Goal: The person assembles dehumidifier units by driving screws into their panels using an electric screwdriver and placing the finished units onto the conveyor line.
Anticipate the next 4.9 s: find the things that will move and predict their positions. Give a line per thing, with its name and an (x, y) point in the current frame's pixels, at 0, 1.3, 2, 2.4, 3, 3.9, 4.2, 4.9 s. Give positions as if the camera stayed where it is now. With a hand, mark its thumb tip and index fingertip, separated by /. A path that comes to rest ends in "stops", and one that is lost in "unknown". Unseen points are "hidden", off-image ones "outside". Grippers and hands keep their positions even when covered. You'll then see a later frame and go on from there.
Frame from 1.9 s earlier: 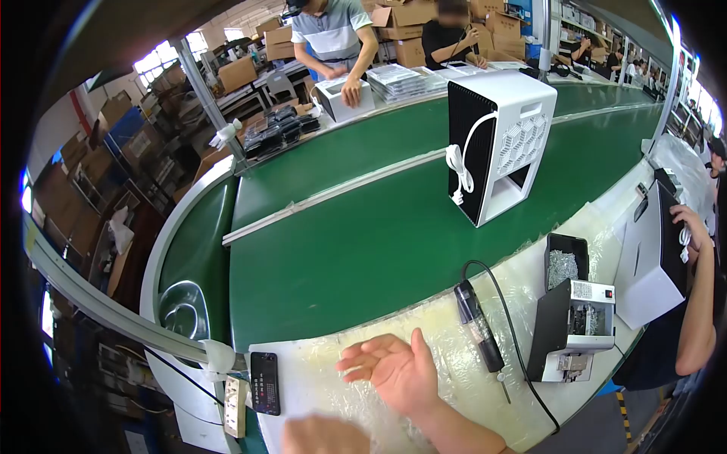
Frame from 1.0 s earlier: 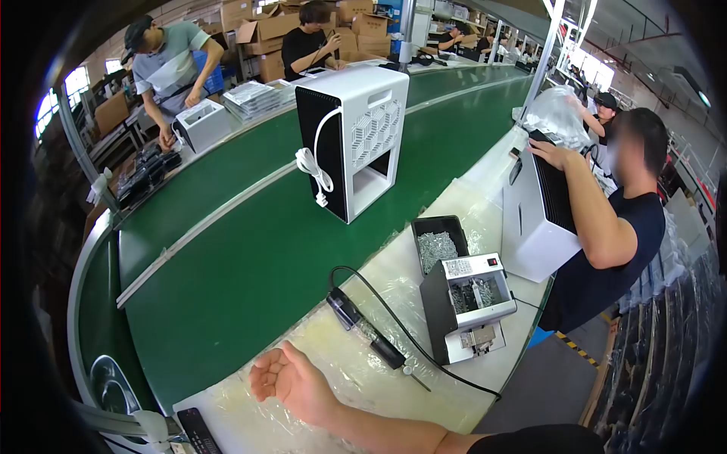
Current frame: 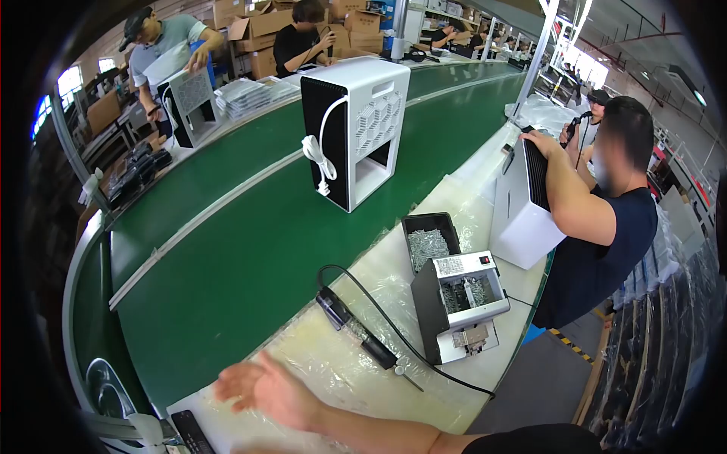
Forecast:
left hand: (231, 453)/outside (194, 385)/(212, 334) (239, 397)/(245, 340) (253, 430)/(266, 446) (286, 415)/(296, 417) (268, 382)/(286, 368) (217, 384)/(229, 366) (259, 388)/(263, 383)
right hand: (249, 365)/(214, 393) (422, 363)/(406, 393) (290, 346)/(301, 379) (301, 321)/(251, 320) (368, 297)/(312, 272) (348, 308)/(292, 284) unknown

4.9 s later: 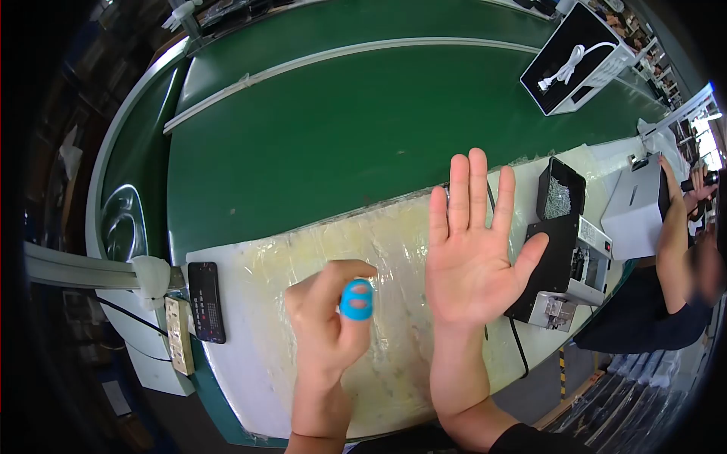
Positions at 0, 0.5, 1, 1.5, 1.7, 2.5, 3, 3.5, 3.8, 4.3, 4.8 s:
left hand: (366, 281)/(364, 272) (437, 300)/(425, 263) (423, 275)/(433, 262) (418, 281)/(433, 268) (414, 283)/(425, 270) (398, 271)/(405, 258) (452, 308)/(468, 291) (426, 311)/(444, 292) (399, 288)/(407, 272) (389, 279)/(401, 256) (428, 301)/(446, 282)

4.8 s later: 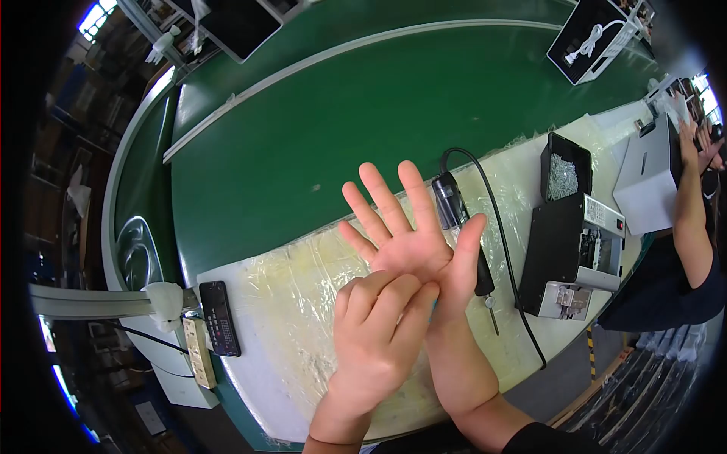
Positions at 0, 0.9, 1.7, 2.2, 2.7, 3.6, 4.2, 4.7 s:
black electric screwdriver: (465, 234) hidden (452, 225) (469, 224) (470, 223) (506, 444) (667, 380) (660, 392)
white dehumidifier with black panels: (241, 23) (241, 23) (265, 44) (293, 50) (327, 58) (285, 432) (378, 408) (362, 399)
left hand: (414, 307)/(428, 288) (273, 264)/(331, 221) outside outside outside outside outside (501, 453)/(534, 409)
right hand: (493, 216)/(403, 162) (520, 204)/(459, 148) (447, 234)/(463, 218) (469, 204)/(473, 200) (514, 183)/(464, 178) (524, 442)/(474, 420) unknown

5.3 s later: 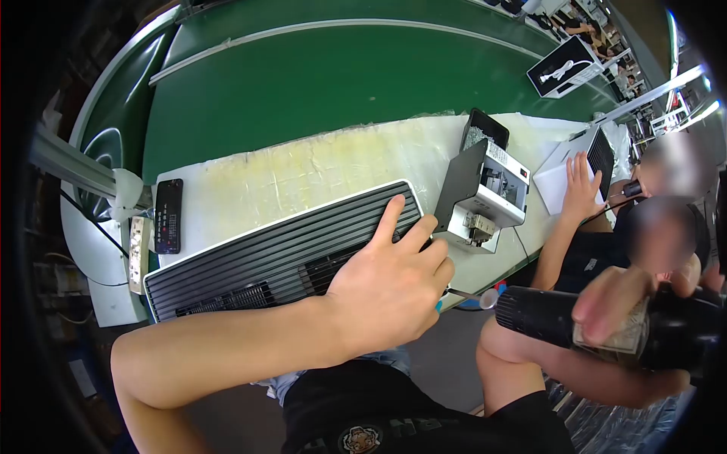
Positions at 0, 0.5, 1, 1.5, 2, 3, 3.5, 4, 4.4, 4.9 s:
black electric screwdriver: (608, 326) (592, 336) (571, 245) (596, 322) outside (593, 268) (568, 261) outside outside outside
white dehumidifier with black panels: (284, 263) (284, 263) (305, 259) (304, 272) (299, 272) (316, 249) (327, 236) (310, 261) (296, 265) (312, 261)
left hand: (429, 306)/(436, 267) (431, 307)/(436, 270) (436, 285)/(451, 236) (315, 350)/(331, 275) (320, 349)/(319, 277) (337, 328)/(341, 251) (285, 352)/(288, 295) (247, 377)/(232, 331) (242, 382)/(231, 332) (268, 362)/(226, 335)
right hand: (666, 400)/(707, 243) (655, 383)/(677, 234) (583, 250)/(599, 222) (649, 314)/(648, 255) unknown

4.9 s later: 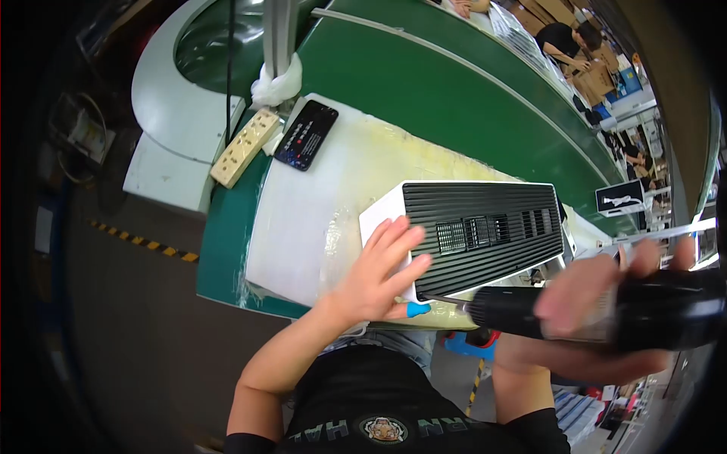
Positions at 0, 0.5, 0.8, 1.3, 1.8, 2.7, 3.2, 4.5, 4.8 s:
black electric screwdriver: (596, 312) (546, 302) (539, 308) (549, 303) (610, 284) (641, 224) (639, 210) (644, 226) (634, 205)
white dehumidifier with black panels: (471, 238) (470, 232) (462, 243) (462, 282) (521, 251) (489, 255) (490, 256) (466, 265) (460, 267)
left hand: (423, 302)/(426, 260) (392, 267)/(387, 244) (357, 226)/(343, 182) (331, 222)/(317, 222) (553, 244)/(540, 223) (543, 247)/(535, 234) (543, 244)/(533, 230) (469, 237)/(478, 214) (466, 234)/(470, 217)
right hand: (656, 386)/(684, 234) (573, 293)/(557, 274) (561, 300)/(537, 283) (569, 291)/(541, 276) (625, 290)/(623, 279) (674, 235)/(670, 202) (667, 222)/(654, 183) (708, 250)/(696, 195) (693, 219)/(669, 156)

